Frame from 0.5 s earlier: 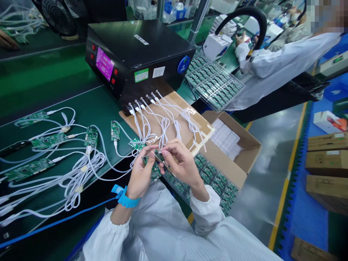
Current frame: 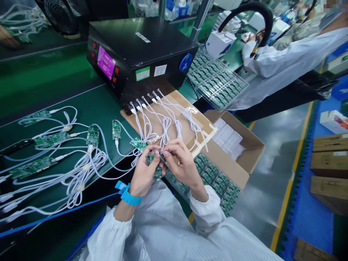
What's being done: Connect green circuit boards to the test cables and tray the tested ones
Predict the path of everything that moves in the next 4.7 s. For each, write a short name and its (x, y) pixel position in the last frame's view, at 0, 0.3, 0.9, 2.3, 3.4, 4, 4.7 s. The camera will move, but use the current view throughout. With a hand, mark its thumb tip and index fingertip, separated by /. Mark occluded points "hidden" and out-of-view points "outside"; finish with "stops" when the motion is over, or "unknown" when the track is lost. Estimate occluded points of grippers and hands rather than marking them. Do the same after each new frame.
green circuit board: (156, 170) (157, 168) (144, 166) (176, 137) (185, 141) (185, 140) (189, 134)
white USB test cable: (165, 133) (165, 133) (166, 135) (168, 123) stops
white USB test cable: (178, 128) (178, 128) (178, 128) (191, 129) (187, 130) (181, 126) (181, 126)
light gray test cable: (191, 121) (191, 121) (191, 121) (191, 121) (191, 121) (196, 119) (194, 114)
left hand: (161, 151)/(160, 149) (161, 150)/(161, 150) (143, 150)/(147, 146) (173, 127)/(170, 125) (178, 136)/(177, 130) (182, 136)/(183, 135) (190, 130)/(186, 130)
right hand: (165, 153)/(161, 152) (167, 155)/(162, 150) (185, 169)/(180, 167) (190, 150)/(187, 146) (201, 146)/(198, 141) (221, 121)/(215, 122) (193, 127)/(189, 124)

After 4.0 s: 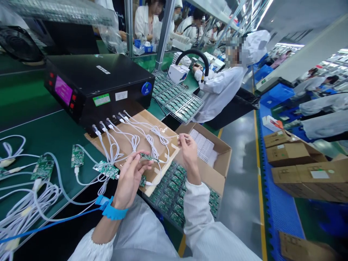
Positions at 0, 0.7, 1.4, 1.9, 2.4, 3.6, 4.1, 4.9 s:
green circuit board: (147, 157) (152, 152) (153, 155) (155, 156) (154, 154) (157, 152) stops
left hand: (142, 155)/(145, 152) (150, 147)/(150, 148) (154, 147)/(152, 149) (156, 146)/(154, 149) (154, 143)/(153, 147) (91, 108)/(76, 99) outside/(33, 159) unknown
right hand: (181, 136)/(178, 136) (154, 144)/(152, 142) (156, 144)/(154, 147) (157, 144)/(156, 147) (168, 156)/(166, 148) (184, 163)/(186, 154) unknown

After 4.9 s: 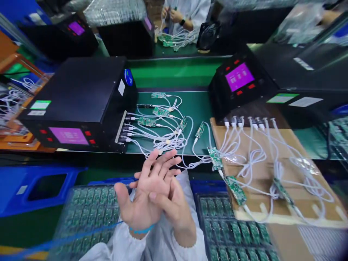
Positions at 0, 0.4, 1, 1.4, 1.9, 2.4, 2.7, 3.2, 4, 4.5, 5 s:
left hand: (110, 179)/(156, 147) (126, 171)/(167, 153) (151, 155)/(169, 162) (160, 158)/(173, 168) (161, 158)/(175, 172) (166, 153)/(178, 164) (166, 155)/(178, 167) (165, 153)/(178, 165) (164, 153)/(180, 163) (166, 155)/(181, 163) (158, 153)/(182, 160)
right hand: (151, 190)/(148, 163) (155, 185)/(151, 162) (163, 169)/(157, 157) (169, 165)/(159, 157) (172, 165)/(162, 156) (171, 164)/(163, 154) (171, 165)/(164, 154) (166, 167)/(162, 154) (169, 163)/(162, 155) (169, 164)/(164, 153) unknown

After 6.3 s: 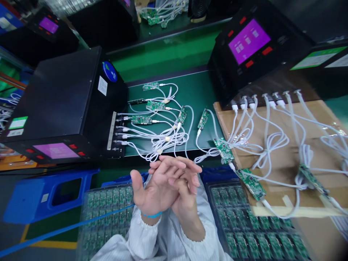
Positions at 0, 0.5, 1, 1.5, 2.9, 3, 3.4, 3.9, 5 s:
left hand: (131, 168)/(183, 169) (129, 169)/(183, 171) (124, 168)/(180, 165) (115, 180)/(177, 149) (115, 191)/(180, 148) (115, 193)/(182, 150) (119, 201)/(183, 152) (128, 193)/(181, 140) (130, 202)/(163, 136)
right hand: (169, 178)/(161, 158) (171, 183)/(163, 160) (166, 184)/(158, 160) (168, 192)/(177, 153) (170, 196)/(195, 154) (171, 194)/(193, 154) (173, 195)/(189, 157) (156, 198)/(179, 163) (168, 186)/(170, 186)

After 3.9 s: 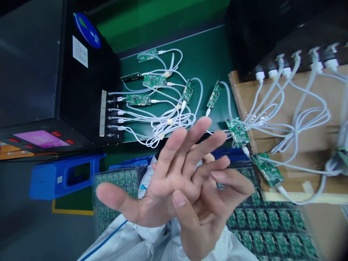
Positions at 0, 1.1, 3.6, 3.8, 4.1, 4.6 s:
left hand: (114, 194)/(188, 121) (112, 214)/(162, 117) (101, 185)/(196, 163) (110, 168)/(206, 169) (127, 162)/(191, 163) (135, 152)/(191, 155)
right hand: (155, 194)/(185, 151) (170, 179)/(173, 180) unknown

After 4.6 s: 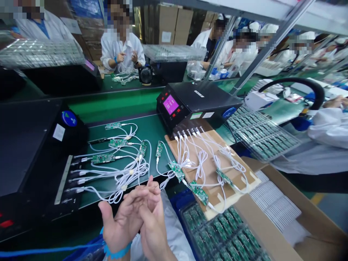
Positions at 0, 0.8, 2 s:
left hand: (103, 201)/(142, 192) (108, 198)/(150, 189) (76, 246)/(141, 226)
right hand: (138, 200)/(147, 182) (139, 195)/(153, 175) (130, 233)/(148, 190)

